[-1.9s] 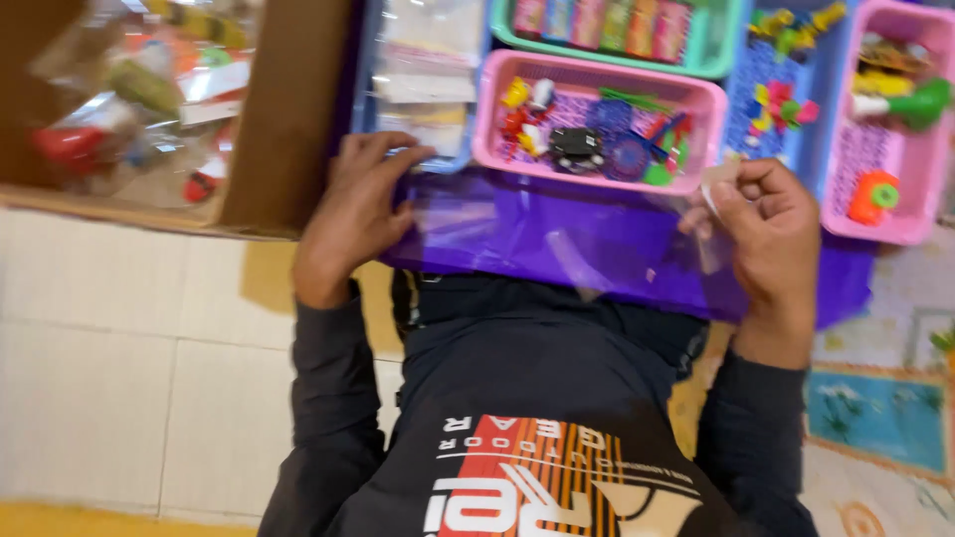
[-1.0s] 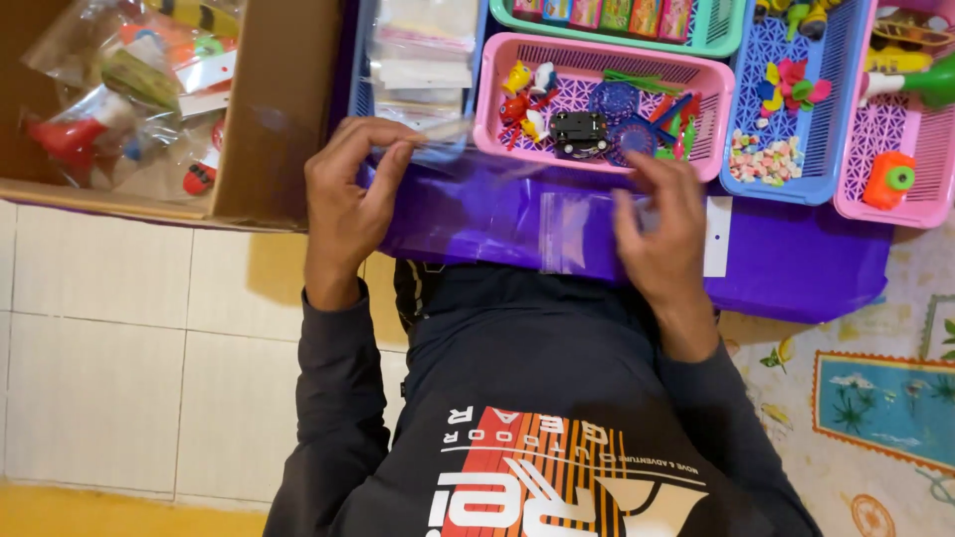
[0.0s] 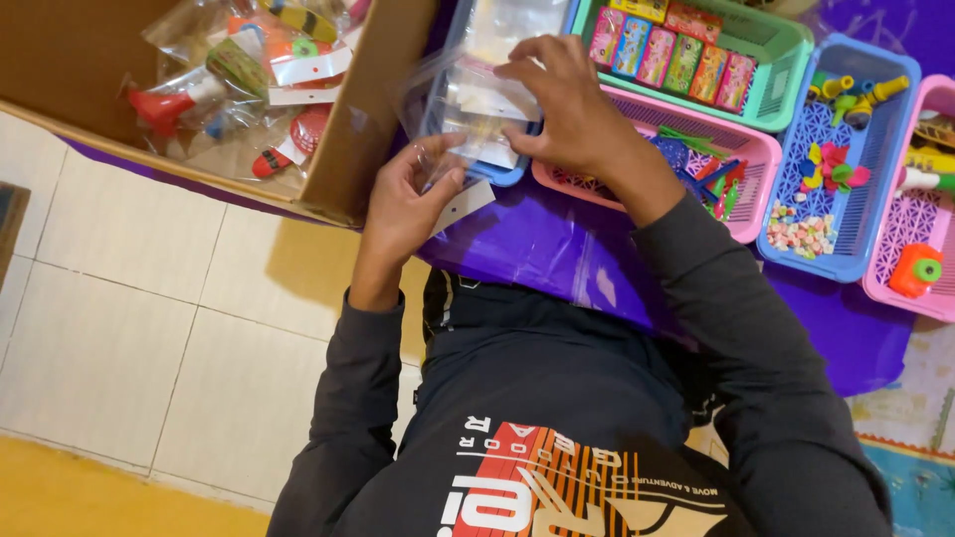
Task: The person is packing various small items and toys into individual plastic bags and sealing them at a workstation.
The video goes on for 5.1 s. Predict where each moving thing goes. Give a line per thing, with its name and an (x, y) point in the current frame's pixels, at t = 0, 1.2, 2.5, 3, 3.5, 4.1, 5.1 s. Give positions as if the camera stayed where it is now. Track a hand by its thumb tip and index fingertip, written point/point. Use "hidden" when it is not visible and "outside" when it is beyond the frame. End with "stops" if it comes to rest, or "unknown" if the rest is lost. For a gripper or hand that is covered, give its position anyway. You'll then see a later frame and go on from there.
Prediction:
clear plastic bag with white header: (445, 146) (489, 106) (504, 127) (492, 144) stops
clear plastic bag with white header: (615, 286) (615, 286) (615, 286) (672, 270) (653, 272) (640, 256) (651, 260)
stack of clear plastic bags: (500, 52) hidden (541, 38) (552, 62) stops
left hand: (464, 170)/(461, 141) (497, 128)/(466, 47) (508, 118)/(487, 65) (602, 258)/(618, 236) (627, 296)/(656, 214) (652, 265)/(648, 257) (646, 258)/(648, 253)

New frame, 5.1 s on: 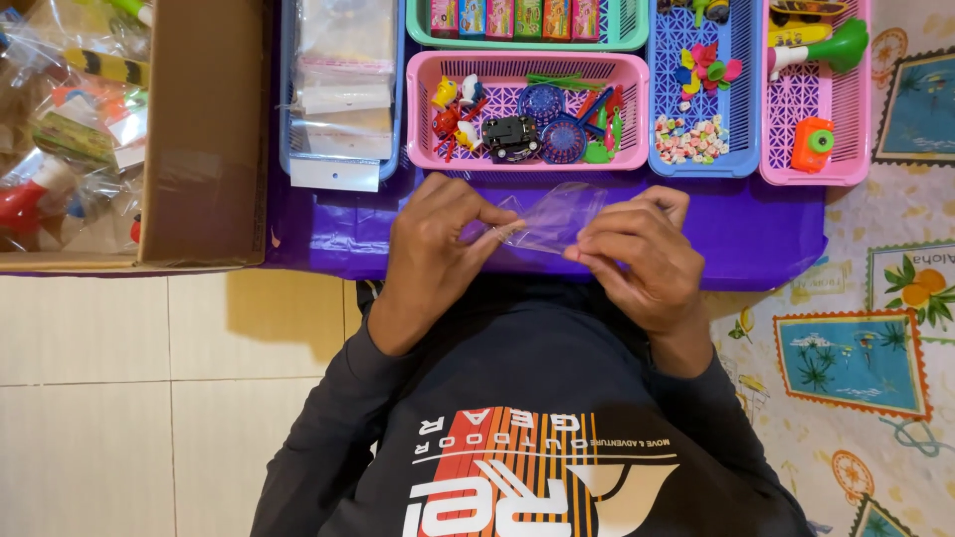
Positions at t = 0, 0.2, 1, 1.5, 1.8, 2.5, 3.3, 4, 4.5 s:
clear plastic bag with white header: (534, 221) (540, 216) (461, 178) (451, 196) (470, 185) (466, 185) (470, 189) (463, 183) (474, 197)
left hand: (515, 223)/(512, 218) (519, 222)/(522, 215) (509, 222)/(485, 137) (521, 191)/(501, 124) (538, 201)/(553, 155) (495, 182)/(497, 132) (456, 162)/(465, 129) (473, 165)/(475, 130) (470, 192)/(444, 135)
right hand: (567, 247)/(576, 247) (548, 253)/(557, 230) (557, 269)/(522, 231) (507, 265)/(501, 235) (518, 257)/(510, 207) (505, 280)/(486, 224) (507, 271)/(493, 235) (511, 266)/(492, 234) (547, 242)/(534, 235)

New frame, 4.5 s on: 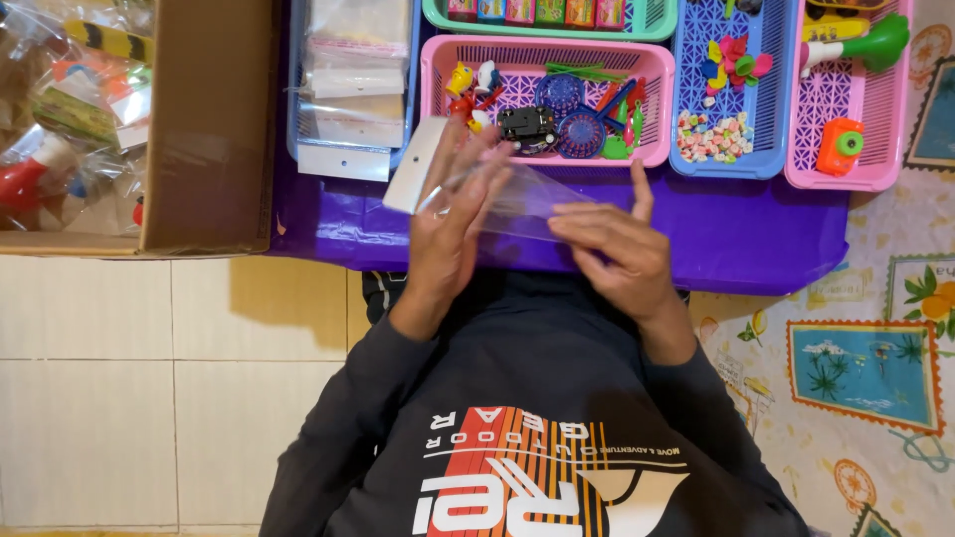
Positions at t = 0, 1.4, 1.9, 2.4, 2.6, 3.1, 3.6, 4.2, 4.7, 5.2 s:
clear plastic bag with white header: (489, 191) (549, 204) (545, 226) stops
small pink candy box: (610, 12) (610, 12) (610, 12) outside outside (580, 114) (569, 173) (564, 182) (574, 183) (573, 180)
left hand: (485, 185)/(460, 124) (501, 203)/(503, 179) (540, 154)/(543, 125) (542, 150)/(544, 124) (539, 149)/(540, 123) (564, 173)/(549, 103) (547, 202)/(552, 134) (543, 181)/(540, 124) (556, 196)/(554, 142) (554, 199)/(545, 132)
right hand: (563, 240)/(549, 233) (636, 205)/(623, 211) (635, 25)/(627, 7) (603, 21)/outside (614, 20)/outside (564, 152)/(624, 75) (606, 178)/(611, 138) (590, 190)/(599, 155) (592, 194)/(606, 147) (586, 200)/(601, 161)

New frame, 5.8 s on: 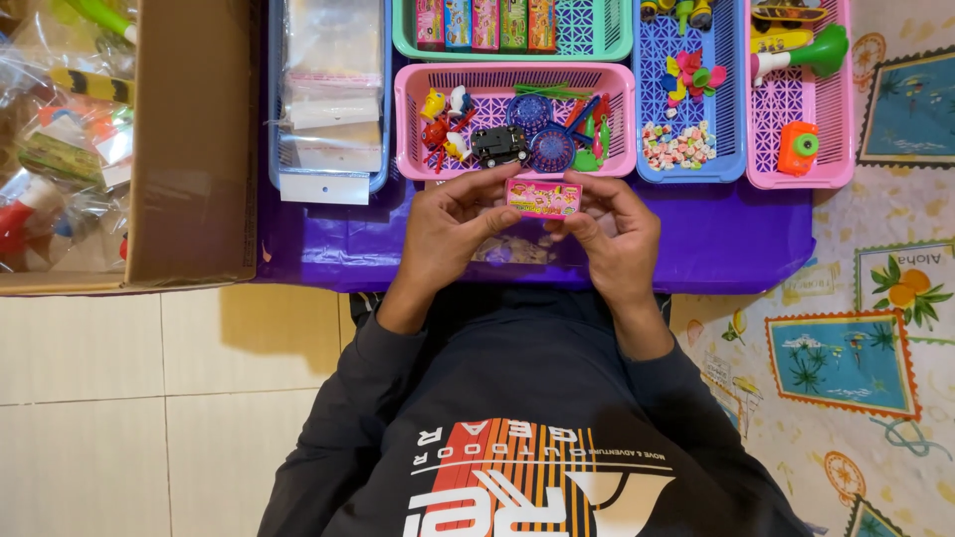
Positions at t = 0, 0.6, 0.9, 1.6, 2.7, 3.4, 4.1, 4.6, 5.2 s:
small pink candy box: (543, 197) (532, 207) (537, 223) (538, 210) (539, 208) (534, 210) (527, 230) (515, 215) (528, 222)
left hand: (529, 217)/(516, 160) (532, 234)/(525, 177) (538, 241)/(537, 198) (541, 237)/(533, 179) (533, 231)/(527, 181) (527, 232)/(514, 165) (544, 249)/(546, 208) (533, 244)/(528, 197) (538, 240)/(531, 196)
right hand: (566, 216)/(574, 170) (545, 220)/(566, 177) (538, 237)/(555, 198) (538, 232)/(555, 188) (544, 220)/(560, 186) (532, 226)/(550, 187) (511, 252)/(552, 179) (533, 239)/(554, 185) (548, 220)/(554, 181)

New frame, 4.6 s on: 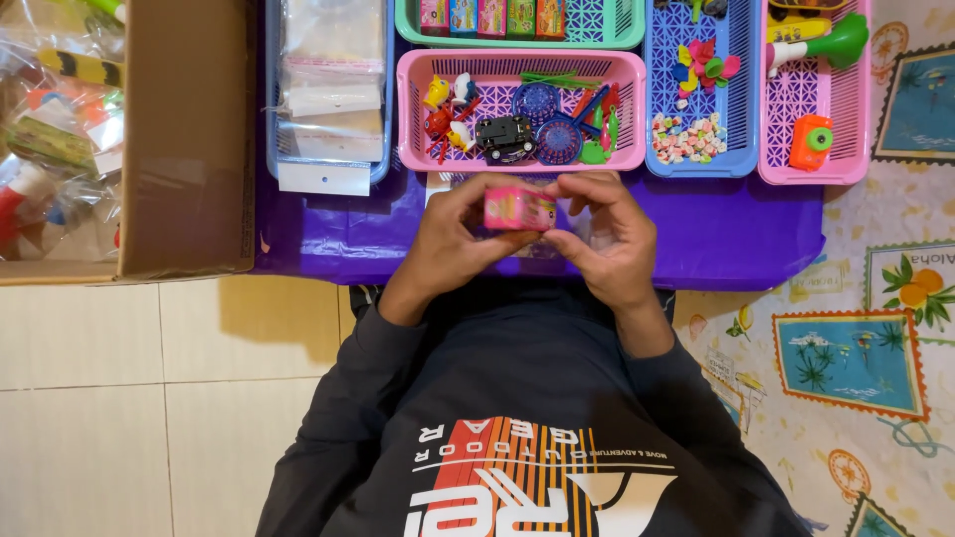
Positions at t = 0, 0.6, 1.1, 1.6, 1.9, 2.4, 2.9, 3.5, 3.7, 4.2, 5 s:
clear plastic bag with white header: (519, 239) (519, 239) (519, 239) (519, 239) (519, 239) (519, 239) (519, 239) (519, 239) (519, 239) (519, 239) (540, 201)
small pink candy box: (519, 209) (532, 216) (542, 224) (544, 212) (541, 232) (528, 212) (531, 203) (538, 196) (551, 212) (527, 198) (629, 206)
left hand: (537, 239)/(533, 191) (543, 235)/(536, 190) (528, 229)/(532, 196) (532, 231)/(524, 195) (559, 250)/(550, 207) (535, 224)/(506, 127) (530, 231)/(512, 165) (537, 226)/(515, 147) (549, 235)/(541, 179) (518, 233)/(530, 223) (558, 219)/(563, 198)
right hand: (537, 234)/(560, 178) (552, 215)/(560, 174) (544, 250)/(581, 194) (559, 227)/(583, 177) (518, 249)/(533, 206) (538, 226)/(546, 181) (553, 214)/(549, 188) (536, 217)/(557, 168) (531, 208)/(541, 176) (517, 240)/(541, 154) (628, 221)/(654, 185)

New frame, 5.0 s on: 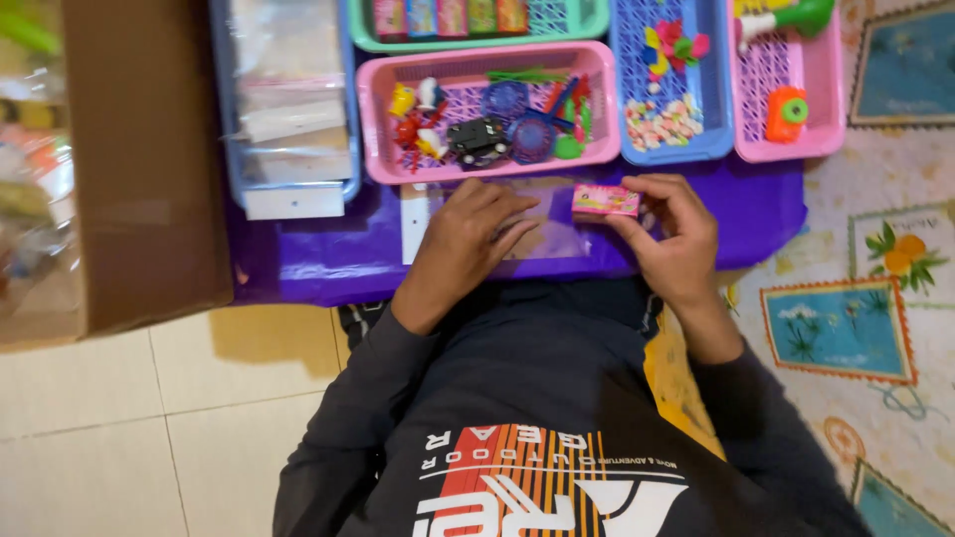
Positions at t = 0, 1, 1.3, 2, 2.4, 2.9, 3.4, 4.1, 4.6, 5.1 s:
clear plastic bag with white header: (507, 221) (542, 210) (535, 217) (511, 229) (495, 234) (387, 306) (374, 254) (429, 249) (453, 204) (471, 185)
small pink candy box: (606, 201) (615, 218) (575, 214) (546, 213) (515, 209) (422, 271) (411, 245) (447, 242) (466, 225) (480, 216)
left hand: (534, 224)/(537, 202) (569, 218)/(570, 212) (568, 223)/(567, 217) (560, 222)/(557, 219) (532, 238)/(524, 198) (455, 305)/(442, 223) (447, 275)/(425, 211) (481, 261)/(459, 175) (491, 231)/(453, 152) (485, 220)/(458, 151)
right hand: (606, 216)/(629, 178) (621, 229)/(621, 200) (597, 233)/(605, 196) (560, 250)/(578, 205) (552, 224)/(560, 221) (436, 257)/(441, 258) (418, 252)/(414, 227) (469, 266)/(456, 229) (501, 215)/(507, 200) (508, 215)/(516, 198)

